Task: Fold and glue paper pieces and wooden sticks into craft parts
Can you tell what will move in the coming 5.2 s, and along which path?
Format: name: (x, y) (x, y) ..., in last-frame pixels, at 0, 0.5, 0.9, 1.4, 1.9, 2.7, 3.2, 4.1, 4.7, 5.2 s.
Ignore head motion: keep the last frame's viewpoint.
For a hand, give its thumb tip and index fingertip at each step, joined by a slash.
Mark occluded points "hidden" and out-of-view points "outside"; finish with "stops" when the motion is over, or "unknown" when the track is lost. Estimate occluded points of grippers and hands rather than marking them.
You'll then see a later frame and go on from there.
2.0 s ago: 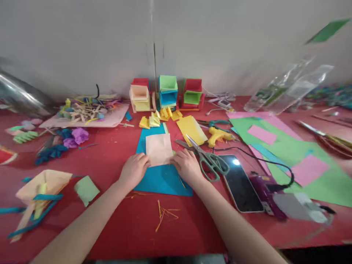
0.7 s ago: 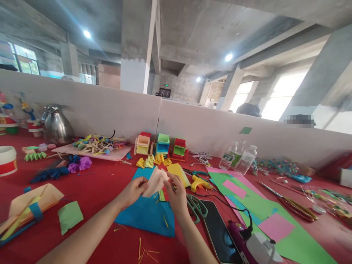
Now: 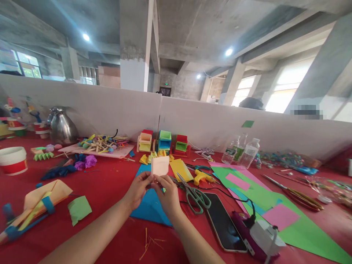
peach paper sheet: (160, 166) (142, 171) (141, 171) (142, 171) (157, 168) (156, 162) (161, 162) (157, 162) stops
left hand: (155, 174)/(153, 177) (156, 177)/(153, 180) (157, 179)/(153, 183) (156, 179)/(155, 181) (149, 172)/(150, 173) (148, 170)/(146, 170) (146, 168)/(144, 170) (153, 175)/(153, 176) stops
right hand: (154, 183)/(151, 177) (155, 185)/(150, 183) (154, 185)/(152, 188) (154, 184)/(152, 186) (166, 174)/(165, 171) (168, 174)/(166, 175) (160, 180)/(163, 184) (167, 175)/(166, 177) stops

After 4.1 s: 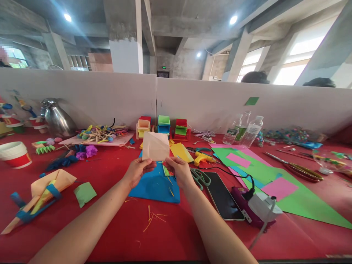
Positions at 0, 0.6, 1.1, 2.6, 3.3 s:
peach paper sheet: (156, 146) (156, 149) (155, 148) (162, 182) (164, 189)
left hand: (153, 159)/(153, 160) (155, 160)/(154, 159) (154, 159)/(154, 158) (158, 171)/(154, 175) (159, 174)/(159, 176)
right hand: (166, 158)/(167, 160) (165, 157)/(167, 162) (165, 157)/(166, 160) (171, 157)/(168, 158) (163, 166)/(163, 169)

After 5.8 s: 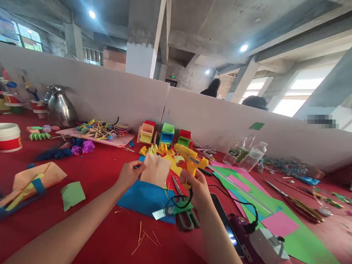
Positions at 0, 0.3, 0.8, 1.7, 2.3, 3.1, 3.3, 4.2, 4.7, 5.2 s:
peach paper sheet: (156, 170) (157, 166) (157, 170) (158, 172) (159, 164) (161, 159) (160, 159) (154, 154) (148, 150) (150, 155)
yellow hot glue gun: (190, 158) (171, 170) (174, 170) (175, 171) (172, 174) (166, 177) (164, 178) (160, 183) (189, 165) (204, 177)
left hand: (148, 165)/(146, 169) (150, 163)/(150, 164) (154, 167)/(156, 165) (155, 167)/(157, 165) (153, 163)/(155, 162) (149, 158)/(151, 158) (147, 157)/(149, 156) (142, 154)/(144, 150) (138, 150)/(138, 149) (140, 156)/(139, 156)
right hand: (183, 170)/(183, 173) (162, 179)/(161, 179) (164, 181)/(166, 187) (166, 180)/(167, 190) (163, 181)/(166, 192) (158, 185)/(159, 189) (156, 186)/(157, 191) (153, 189)/(155, 196) (180, 174)/(182, 181) (203, 184)/(208, 181)

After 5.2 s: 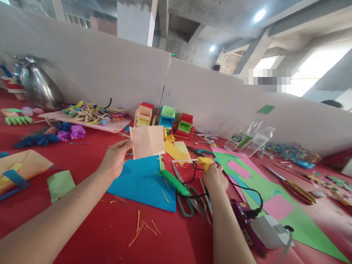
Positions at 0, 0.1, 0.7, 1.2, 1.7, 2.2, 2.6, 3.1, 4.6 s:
peach paper sheet: (147, 142) (149, 142) (168, 199) (166, 210) (161, 210) (160, 211) (154, 211) (154, 218) (158, 202)
left hand: (136, 142)/(135, 142) (137, 143)/(137, 142) (162, 178)/(157, 182) (163, 188)/(157, 188) (161, 188)/(157, 190) (159, 184)/(156, 190) (155, 186)/(152, 191) (153, 190)/(150, 196) (160, 173)/(159, 178)
right hand: (206, 170)/(210, 167) (202, 170)/(210, 167) (175, 160)/(170, 171) (170, 170)/(179, 182) (167, 172)/(175, 184) (168, 174)/(173, 185) (164, 177)/(166, 187) (160, 185)/(161, 191) (157, 175)/(163, 185)

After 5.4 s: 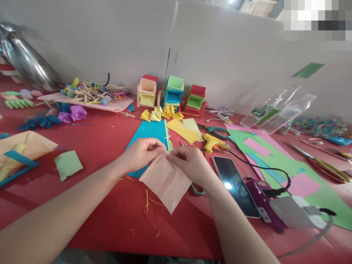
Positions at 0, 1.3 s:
peach paper sheet: (167, 180) (140, 123)
left hand: (166, 149)/(166, 154) (121, 116)/(121, 116)
right hand: (167, 155)/(170, 163) (226, 191)/(225, 191)

